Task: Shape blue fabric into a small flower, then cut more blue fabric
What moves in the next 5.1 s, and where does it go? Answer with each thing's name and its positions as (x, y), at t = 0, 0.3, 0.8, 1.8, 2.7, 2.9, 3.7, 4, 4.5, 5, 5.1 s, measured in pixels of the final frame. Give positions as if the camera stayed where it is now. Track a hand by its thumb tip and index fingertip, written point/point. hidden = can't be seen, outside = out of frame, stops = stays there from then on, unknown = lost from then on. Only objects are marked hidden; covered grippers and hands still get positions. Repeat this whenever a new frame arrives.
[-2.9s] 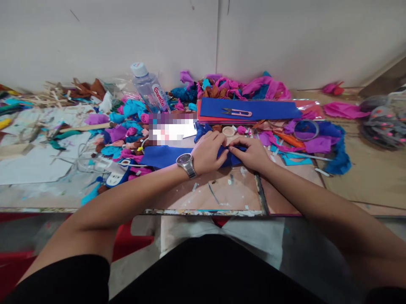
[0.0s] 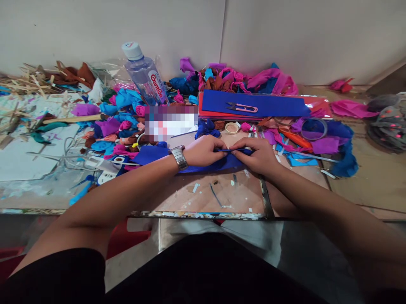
long blue fabric strip: (162, 154) (163, 153) (161, 154) (162, 154) (162, 155) (162, 155) (165, 155) (168, 153) (168, 150) (167, 143) (166, 142)
left hand: (227, 154)/(224, 159) (220, 153)/(224, 157) (232, 153)/(225, 158) (230, 148)/(225, 155) (230, 148)/(227, 153) (231, 147)/(228, 151) (232, 149)/(229, 150) (232, 151)/(229, 152) (231, 153)/(229, 152) (218, 148)/(220, 150) (216, 147)/(219, 148)
right hand: (234, 152)/(230, 151) (234, 152)/(230, 153) (233, 151)/(230, 149) (233, 151)/(230, 149) (234, 149)/(232, 149) (234, 149)/(232, 148) (234, 150)/(233, 151) (235, 150)/(232, 151) (235, 152)/(232, 153) (239, 147)/(237, 148) (240, 147)/(237, 147)

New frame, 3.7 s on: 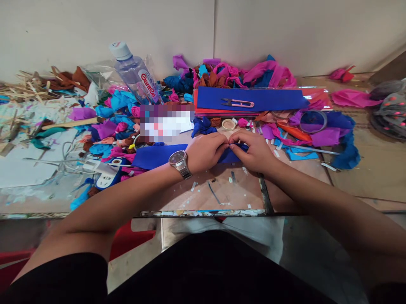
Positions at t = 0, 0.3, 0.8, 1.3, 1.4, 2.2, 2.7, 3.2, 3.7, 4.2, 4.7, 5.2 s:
long blue fabric strip: (162, 155) (164, 153) (164, 150) (163, 143) (162, 142) (214, 141) (156, 145) (159, 147) (159, 148) (161, 148) (162, 148) (158, 147)
left hand: (228, 145)/(226, 147) (229, 147)/(226, 149) (228, 150)/(227, 149) (215, 146)/(217, 147) (213, 144)/(216, 146) (201, 133)/(204, 132) (221, 148)/(223, 145) (227, 149)/(225, 151) (226, 147)/(225, 150) (228, 149)/(227, 149) (227, 148)/(226, 148) (222, 143)/(222, 145)
right hand: (231, 146)/(230, 147) (232, 147)/(229, 148) (233, 149)/(230, 150) (236, 143)/(234, 144) (237, 143)/(234, 144) (242, 133)/(242, 136) (234, 143)/(232, 145) (231, 148)/(229, 147) (231, 148)/(230, 148) (232, 148)/(230, 148) (232, 146)/(230, 146) (233, 144)/(231, 142)

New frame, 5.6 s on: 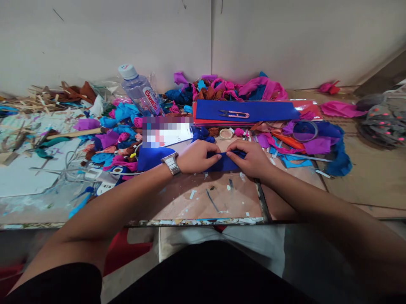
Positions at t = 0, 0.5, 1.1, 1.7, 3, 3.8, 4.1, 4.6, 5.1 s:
left hand: (221, 157)/(218, 162) (221, 160)/(213, 166) (213, 159)/(219, 163) (208, 154)/(211, 158) (221, 151)/(219, 159) (224, 153)/(221, 158) (224, 153)/(222, 158) (224, 152)/(222, 157) (227, 154)/(224, 157)
right hand: (229, 153)/(227, 155) (225, 158)/(221, 156) (226, 157)/(221, 157) (228, 155)/(222, 154) (226, 156)/(220, 150) (227, 155)/(223, 154) (226, 155)/(224, 153) (227, 154)/(225, 153) (227, 154)/(227, 156)

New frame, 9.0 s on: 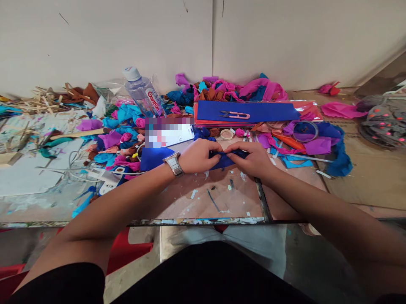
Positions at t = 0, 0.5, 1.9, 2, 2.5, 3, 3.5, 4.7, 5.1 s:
left hand: (219, 157)/(222, 160) (219, 158)/(224, 159) (224, 156)/(221, 158) (223, 156)/(221, 158) (227, 152)/(222, 159) (227, 152)/(225, 157) (227, 153)/(225, 157) stops

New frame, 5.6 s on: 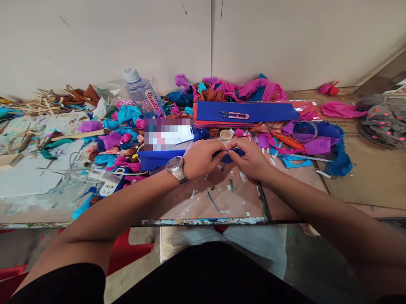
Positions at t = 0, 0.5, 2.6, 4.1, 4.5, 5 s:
long blue fabric strip: (161, 159) (161, 160) (157, 157) (155, 159) (153, 159) (205, 151)
left hand: (227, 153)/(225, 155) (224, 156)/(224, 159) (206, 163)/(207, 164) (210, 159)/(210, 158) (205, 157)/(207, 156) (191, 150)/(195, 148)
right hand: (228, 152)/(227, 152) (229, 155)/(228, 155) (241, 186)/(241, 190) (214, 158)/(213, 157) (219, 156)/(218, 157) (228, 149)/(228, 149)

